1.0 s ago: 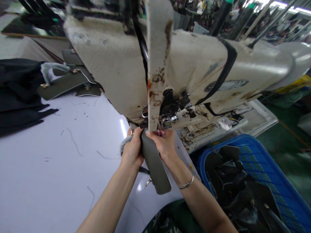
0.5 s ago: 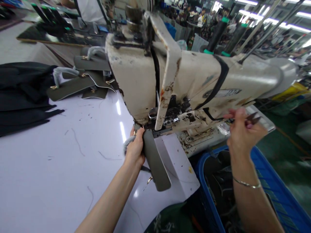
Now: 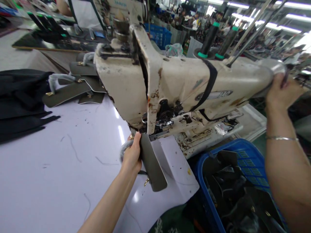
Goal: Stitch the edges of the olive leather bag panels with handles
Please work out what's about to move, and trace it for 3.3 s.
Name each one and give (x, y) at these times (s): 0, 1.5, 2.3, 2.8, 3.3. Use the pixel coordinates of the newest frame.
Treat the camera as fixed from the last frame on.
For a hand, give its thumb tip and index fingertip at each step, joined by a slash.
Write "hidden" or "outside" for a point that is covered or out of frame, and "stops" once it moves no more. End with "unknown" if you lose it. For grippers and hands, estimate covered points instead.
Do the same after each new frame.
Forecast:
olive leather panel with handle: (151, 162) (108, 138) hidden hidden hidden
pink thread snips: hidden (264, 121) (191, 144) (191, 144) hidden
stack of olive leather panels: (253, 210) (253, 210) (253, 210) (253, 210) outside
sewing machine handwheel: (272, 76) (260, 81) (260, 81) hidden hidden
left hand: (141, 132)/(141, 133) (134, 129)/(131, 126) unknown
right hand: (275, 73)/(277, 82) (252, 116)/(259, 116) (219, 162)/(223, 154) outside outside

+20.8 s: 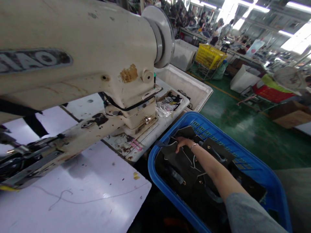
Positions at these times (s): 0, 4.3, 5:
pink thread snips: (136, 144) (143, 145) (83, 184)
right hand: (176, 154)/(171, 140) (127, 143)/(132, 149) outside

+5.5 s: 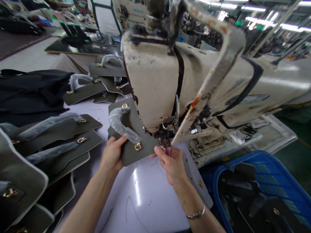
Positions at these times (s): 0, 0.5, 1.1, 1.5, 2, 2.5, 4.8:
pink thread snips: (168, 149) (168, 147) (167, 147) (164, 148) (162, 151) (161, 148) (172, 148)
olive leather panel with handle: (131, 131) (135, 130) (135, 131) (135, 130) (135, 132) (133, 131) (130, 163)
left hand: (132, 134)/(127, 130) (138, 127)/(132, 124) (139, 126)/(134, 121) (140, 127)/(132, 124) (139, 128)/(134, 124) (138, 127)/(133, 124) (165, 188)/(165, 204)
right hand: (155, 146)/(156, 156) (156, 139)/(154, 151) (156, 139)/(153, 150) (155, 140)/(149, 150) (154, 141)/(151, 156) (152, 139)/(147, 151) (159, 145)/(166, 156)

